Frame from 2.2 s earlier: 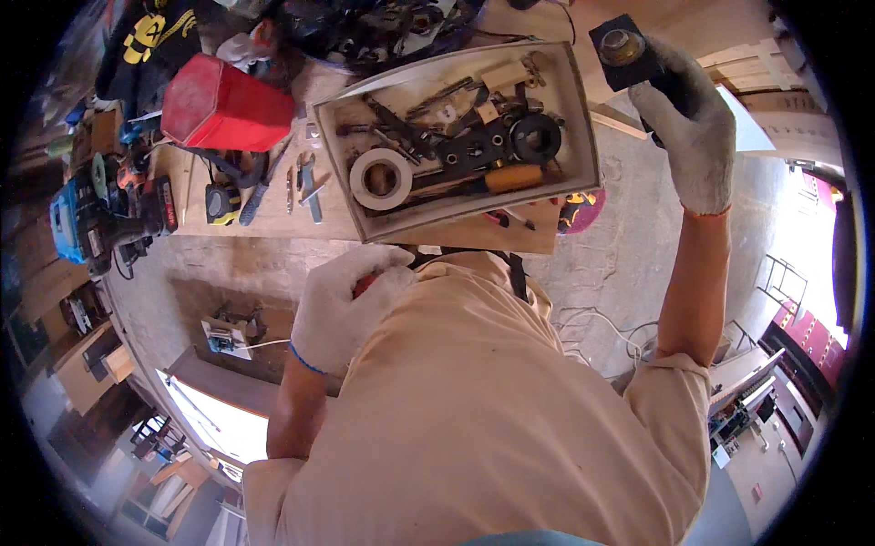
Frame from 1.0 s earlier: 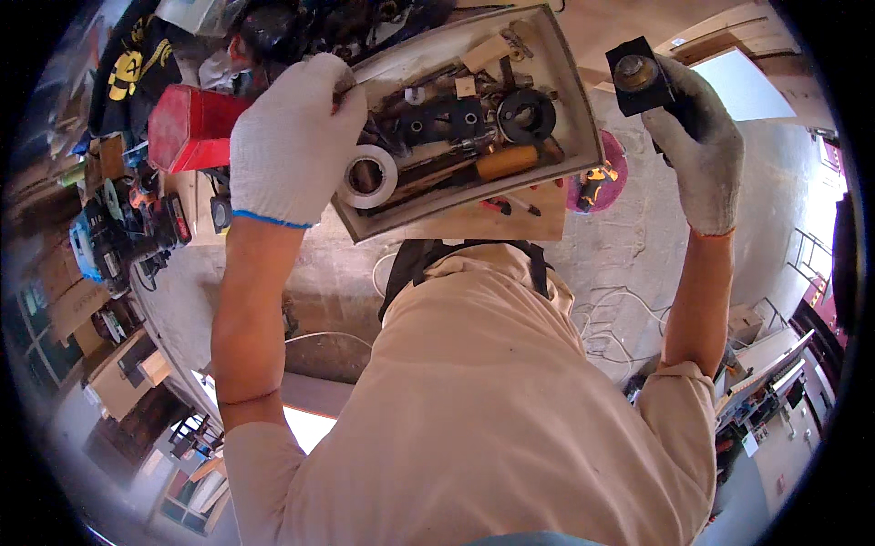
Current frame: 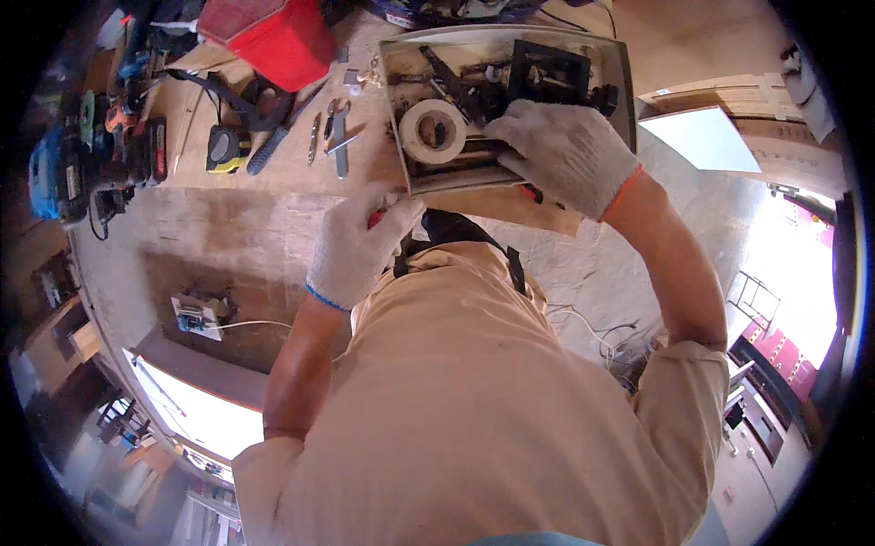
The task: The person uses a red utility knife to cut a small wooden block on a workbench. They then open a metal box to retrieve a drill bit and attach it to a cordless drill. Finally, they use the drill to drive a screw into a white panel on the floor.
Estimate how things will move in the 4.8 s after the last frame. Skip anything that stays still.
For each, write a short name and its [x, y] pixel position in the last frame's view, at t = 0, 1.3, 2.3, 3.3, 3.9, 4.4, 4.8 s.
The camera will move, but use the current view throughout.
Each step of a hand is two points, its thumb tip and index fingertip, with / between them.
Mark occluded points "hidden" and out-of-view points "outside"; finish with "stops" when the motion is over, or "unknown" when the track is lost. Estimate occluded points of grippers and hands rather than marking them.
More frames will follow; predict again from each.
small red plastic case: [376, 217] [379, 216] [348, 307] [196, 285] [185, 260] [180, 264] [207, 236]
metal drill bit: hidden hidden [528, 23] [293, 105] [283, 212] [288, 170] [271, 213]
left hand: [410, 208]/[405, 213] [417, 200]/[412, 225] [342, 258]/[381, 248] [172, 309]/[187, 217] [166, 283]/[192, 223] [165, 283]/[190, 237] [219, 269]/[221, 214]
right hand: [512, 157]/[508, 136] [526, 143]/[512, 127] [524, 31]/[519, 71] [290, 131]/[291, 116] [281, 229]/[280, 218] [278, 179]/[294, 184] [257, 233]/[246, 206]

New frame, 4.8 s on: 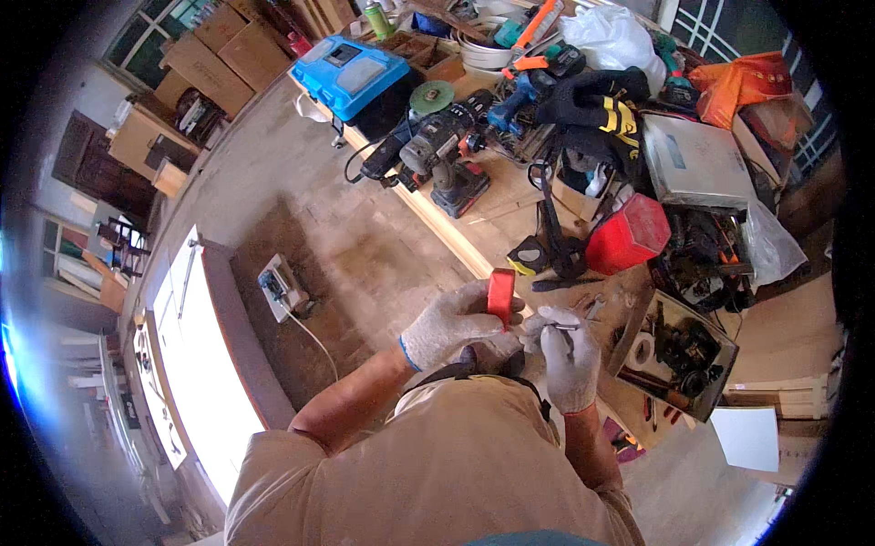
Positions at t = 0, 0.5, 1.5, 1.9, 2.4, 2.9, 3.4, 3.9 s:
small red plastic case: [500, 296] [461, 275] [447, 271] [515, 319] [568, 357] [573, 346] [424, 181] hidden
metal drill bit: [561, 326] [535, 282] hidden hidden hidden hidden hidden hidden
left hand: [502, 323]/[512, 292] [459, 303]/[478, 270] [442, 299]/[463, 268] [492, 318]/[510, 307] [537, 340]/[548, 334] [540, 342]/[549, 340] [407, 211]/[412, 201] [321, 60]/[319, 51]
right hand: [544, 329]/[544, 308] [557, 290]/[553, 266] [535, 264]/[526, 248] [493, 348]/[535, 300] [530, 364]/[570, 318] [530, 362]/[570, 304] [548, 363]/[583, 316] [497, 354]/[522, 332]

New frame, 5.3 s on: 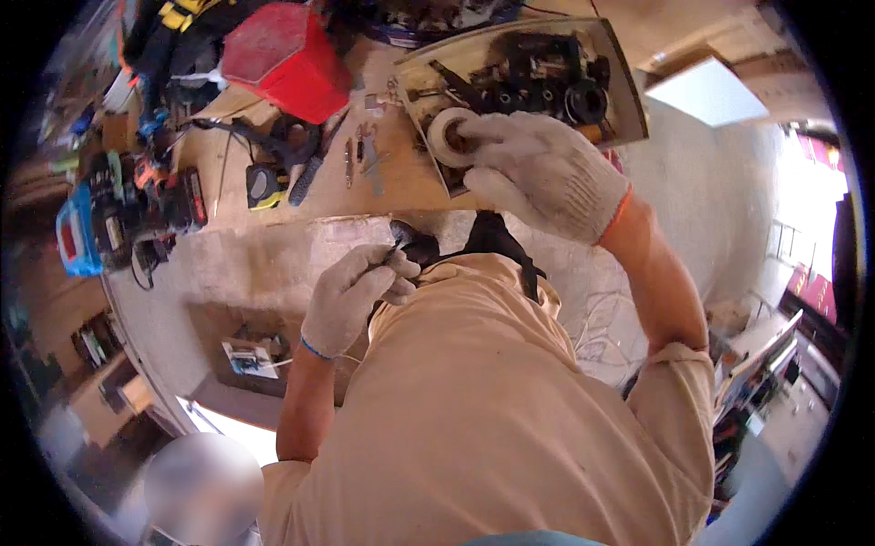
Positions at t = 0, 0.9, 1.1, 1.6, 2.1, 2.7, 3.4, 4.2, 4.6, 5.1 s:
white tape roll: [453, 136] [564, 72] [567, 96] [554, 122] [470, 128] [492, 146] stops
metal drill bit: [392, 253] [393, 225] [392, 224] [403, 237] [399, 216] [449, 217] stops
file with orange wooden handle: hidden [558, 145] [558, 145] [558, 145] [548, 146] [538, 147] [631, 94] [634, 134] [654, 126] [627, 138]
black plate with holes: [525, 98] [525, 98] [525, 98] [525, 98] [525, 98] [525, 98] [525, 98] [525, 98] [525, 98] [539, 124]
left hand: [382, 270]/[397, 256] [416, 242]/[422, 227] [417, 248]/[426, 236] [424, 250]/[427, 240] [426, 218]/[426, 207] [463, 211]/[457, 195] stops
right hand: [487, 188]/[471, 164] [589, 84]/[552, 50] [596, 90]/[565, 60] [586, 116]/[555, 96] [554, 132]/[526, 104] [569, 158]/[561, 133] [640, 104]/[632, 88] [642, 141]/[640, 126] [662, 136]/[663, 124] [640, 149]/[640, 133]

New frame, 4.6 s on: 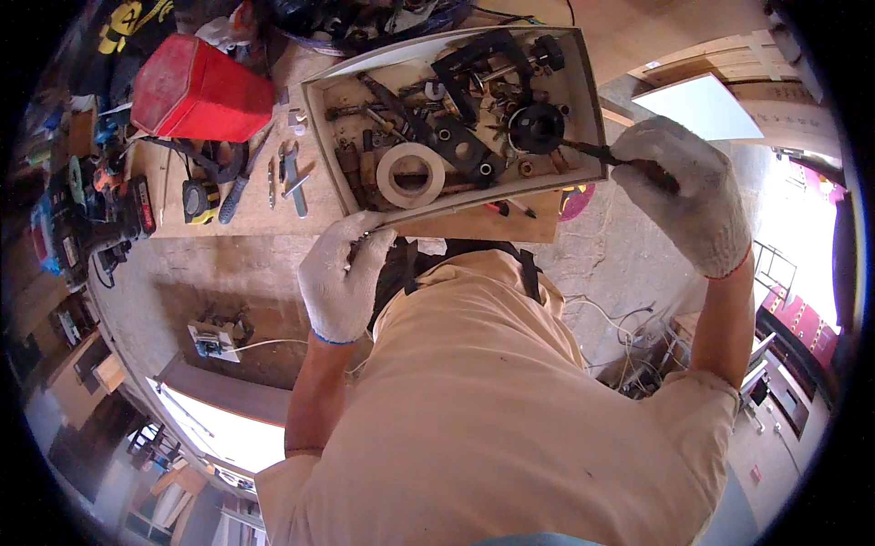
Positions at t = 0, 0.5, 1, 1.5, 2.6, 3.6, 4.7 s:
black metal clamp jig: [483, 71] [483, 71] [483, 71] [483, 71] [483, 71] [480, 66] [554, 131]
file with orange wooden handle: [615, 158] [578, 170] [637, 145] [587, 194] [652, 170] [591, 89] [644, 117]
black wire spool: [536, 128] [536, 128] [536, 128] [500, 160] [535, 165] stops
right hand: [624, 172]/[626, 159] [593, 184]/[594, 166] [646, 167]/[648, 151] [605, 216]/[607, 198] [660, 182]/[663, 170] [612, 105]/[613, 87] [656, 128]/[649, 111]

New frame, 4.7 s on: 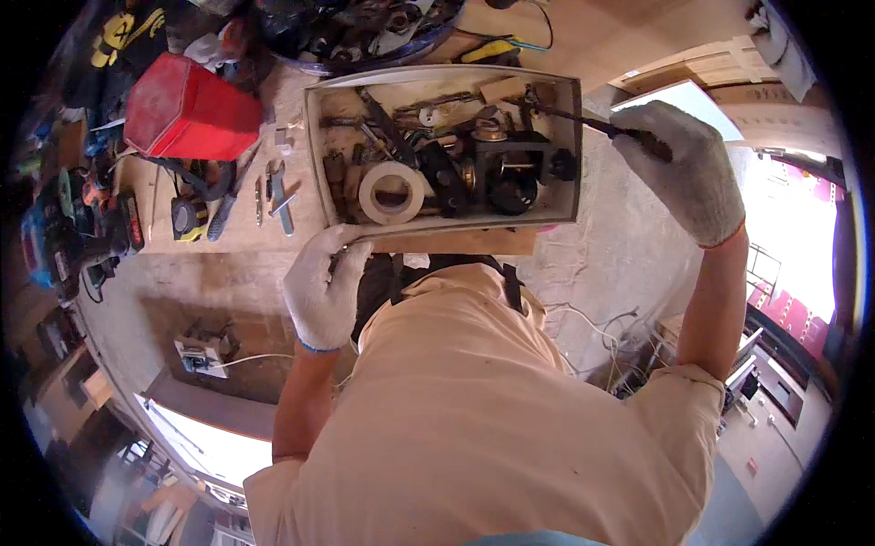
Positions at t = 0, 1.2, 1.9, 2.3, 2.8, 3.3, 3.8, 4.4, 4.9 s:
shallow cardboard tool box: [444, 150] [446, 146] [459, 116] stops
metal drill bit: [336, 255] [360, 246] [355, 241] [302, 201] [316, 160] [382, 103] [416, 66] [411, 85] hidden
file with orange wooden handle: [618, 132] [519, 188] [519, 188] [519, 188] [519, 188] [519, 188] [519, 188] [519, 188] hidden
small wooden block with drill bit: [502, 90] [527, 80] [579, 91] [539, 107] [517, 103] [527, 88] [540, 77] [577, 71] hidden
left hand: [359, 247]/[357, 234] [374, 239]/[356, 230] [380, 227]/[364, 214] [328, 232]/[347, 208] [354, 209]/[370, 154] [401, 153]/[389, 136] [416, 116]/[405, 97] [376, 103]/[381, 83] [421, 229]/[423, 164]
right hand: [630, 142]/[623, 126] [541, 79]/[534, 84] [608, 79]/[588, 108] [572, 107]/[537, 81] [539, 93]/[512, 79] [555, 63]/[535, 104] [565, 51]/[541, 88] [608, 51]/[583, 91] [451, 233]/[440, 173]

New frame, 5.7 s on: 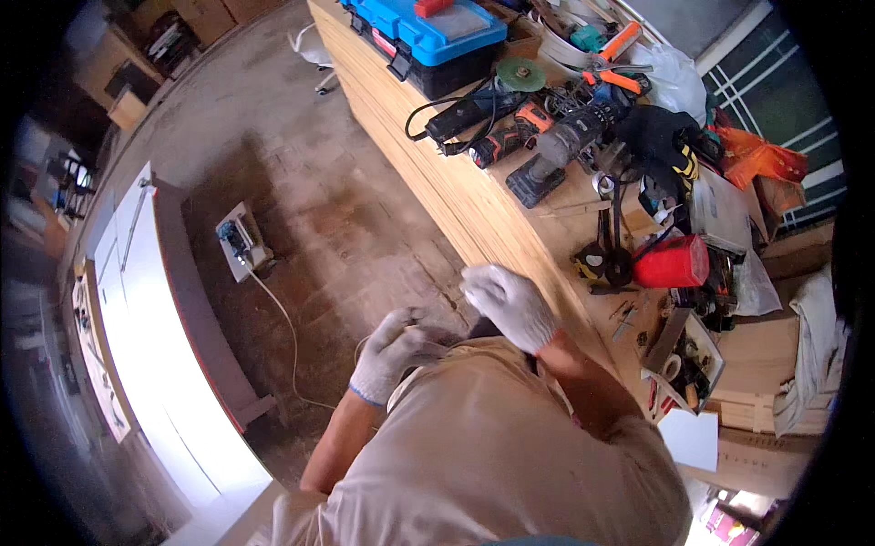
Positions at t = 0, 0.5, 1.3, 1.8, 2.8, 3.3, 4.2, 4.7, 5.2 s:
left hand: [417, 332]/[422, 315] [320, 236]/[331, 236] [208, 128]/[219, 126] [193, 95]/[201, 99] [194, 43]/[199, 43] [225, 37]/[230, 40] [215, 68]/[214, 75] [270, 94]/[271, 103] [327, 109]/[326, 119]
right hand: [472, 290]/[466, 276] [393, 186]/[393, 188] [276, 66]/[279, 71] [247, 50]/[250, 56] [140, 50]/[144, 54] [163, 20]/[167, 26] [208, 6]/[214, 12] [276, 44]/[290, 33] [464, 137]/[488, 160]

